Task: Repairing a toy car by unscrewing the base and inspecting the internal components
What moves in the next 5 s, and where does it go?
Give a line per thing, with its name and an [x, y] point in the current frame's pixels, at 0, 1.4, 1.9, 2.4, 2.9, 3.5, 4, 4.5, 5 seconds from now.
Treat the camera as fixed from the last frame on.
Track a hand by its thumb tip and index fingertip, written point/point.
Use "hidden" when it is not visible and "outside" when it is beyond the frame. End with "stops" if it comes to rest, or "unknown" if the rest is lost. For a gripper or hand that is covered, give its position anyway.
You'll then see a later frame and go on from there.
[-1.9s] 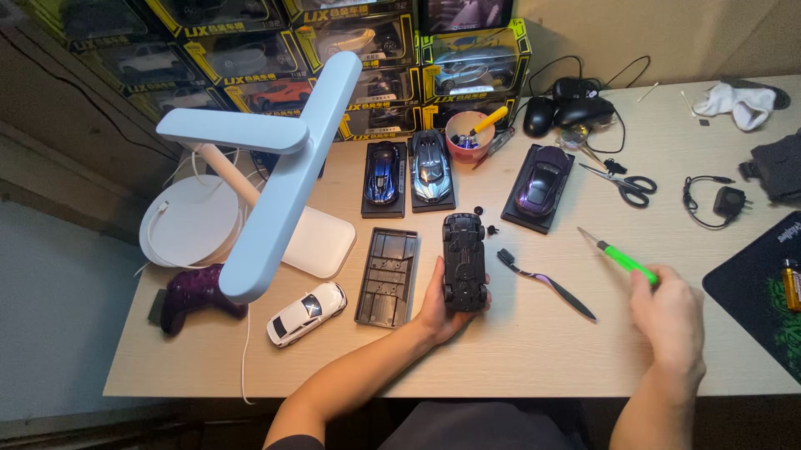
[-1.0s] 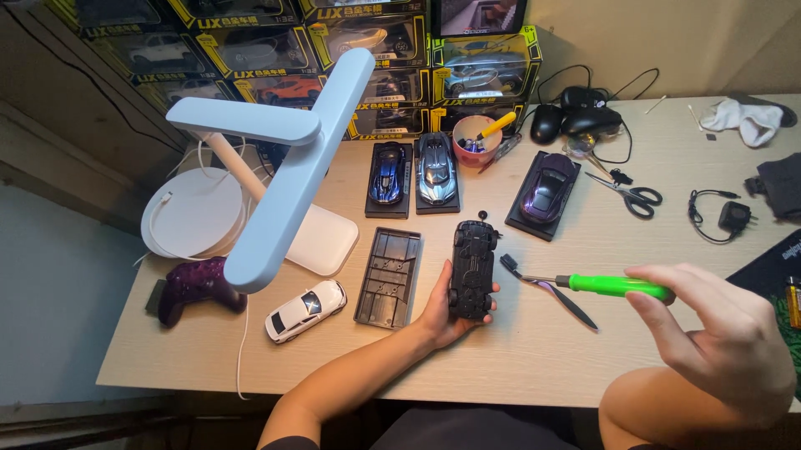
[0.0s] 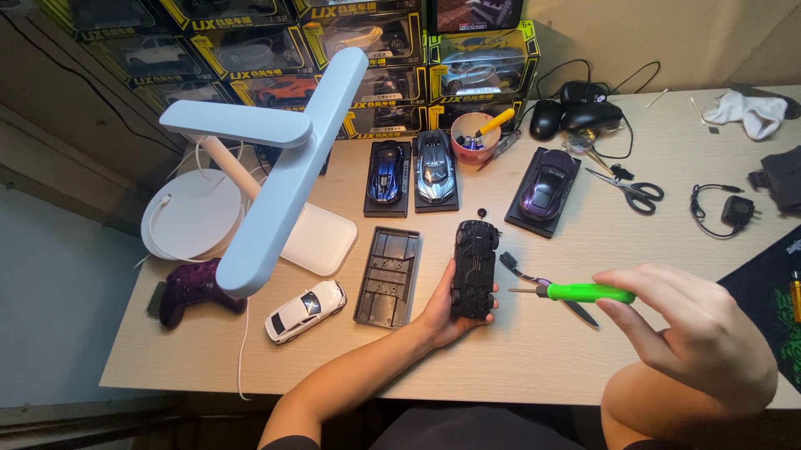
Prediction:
black toy car: [474, 269] [461, 259] [464, 262] [465, 262] [468, 264] [472, 265] stops
green-handled screwdriver: [572, 292] [498, 272] [483, 256] [483, 255] [483, 259] [480, 261] [483, 263] stops
right hand: [603, 308]/[599, 277] [516, 286]/[515, 262] [495, 254]/[489, 244] [494, 253]/[493, 243] [493, 262]/[492, 260] [486, 249]/[488, 246] [490, 260]/[488, 245] [491, 260]/[492, 243] [491, 252]/[498, 246]

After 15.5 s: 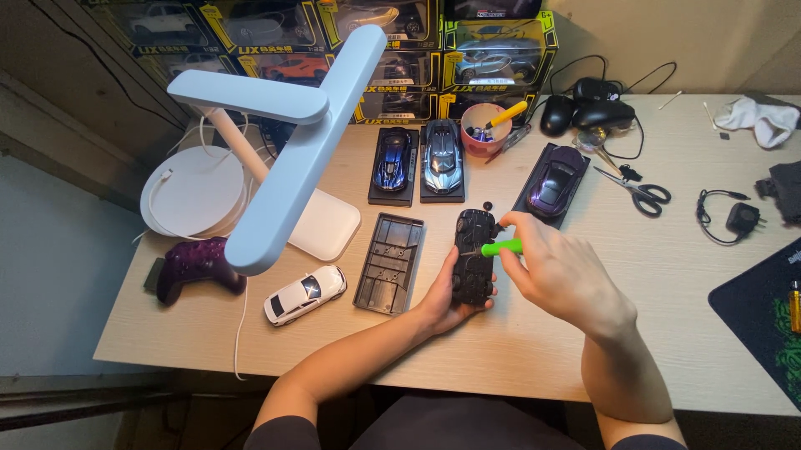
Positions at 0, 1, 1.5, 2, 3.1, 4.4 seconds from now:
green-handled screwdriver: [493, 249] [477, 247] [465, 238] [400, 217] [572, 220] [510, 237]
right hand: [506, 251]/[506, 224] [466, 252]/[467, 248] [453, 237]/[458, 234] [413, 220]/[412, 219] [574, 220]/[576, 219] [506, 232]/[515, 234]

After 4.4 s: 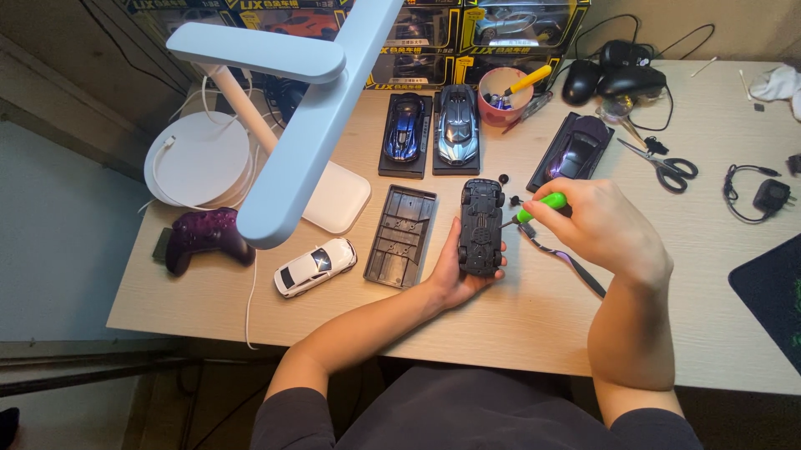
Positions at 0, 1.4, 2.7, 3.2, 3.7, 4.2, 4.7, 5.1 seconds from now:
right hand: [526, 206]/[535, 207] [534, 216]/[534, 198] [527, 212]/[532, 203] [537, 199]/[538, 197] [537, 206]/[533, 192] [532, 211]/[538, 191] [543, 188]/[546, 193] [541, 196]/[545, 200]

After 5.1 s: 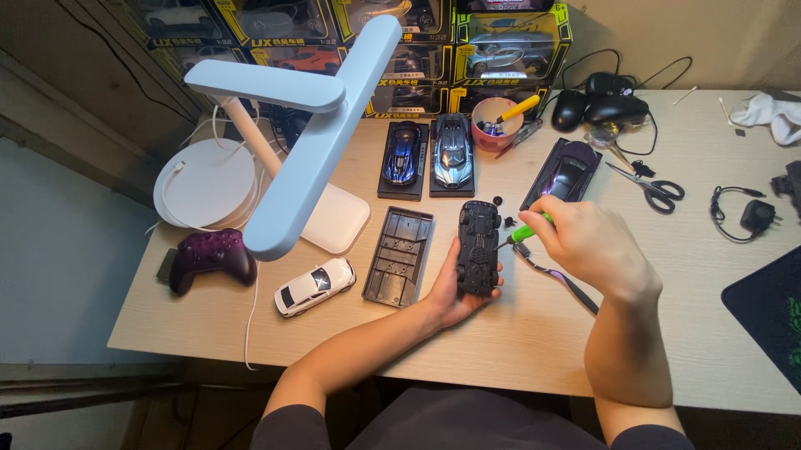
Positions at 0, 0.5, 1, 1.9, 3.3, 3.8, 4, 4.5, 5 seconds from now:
green-handled screwdriver: [523, 231] [525, 231] [525, 234] [500, 239] stops
right hand: [531, 216]/[535, 220] [534, 231]/[532, 217] [524, 231]/[535, 229] [494, 243]/[513, 249] [496, 249]/[515, 255] [493, 252]/[513, 254] [491, 253]/[511, 254] stops

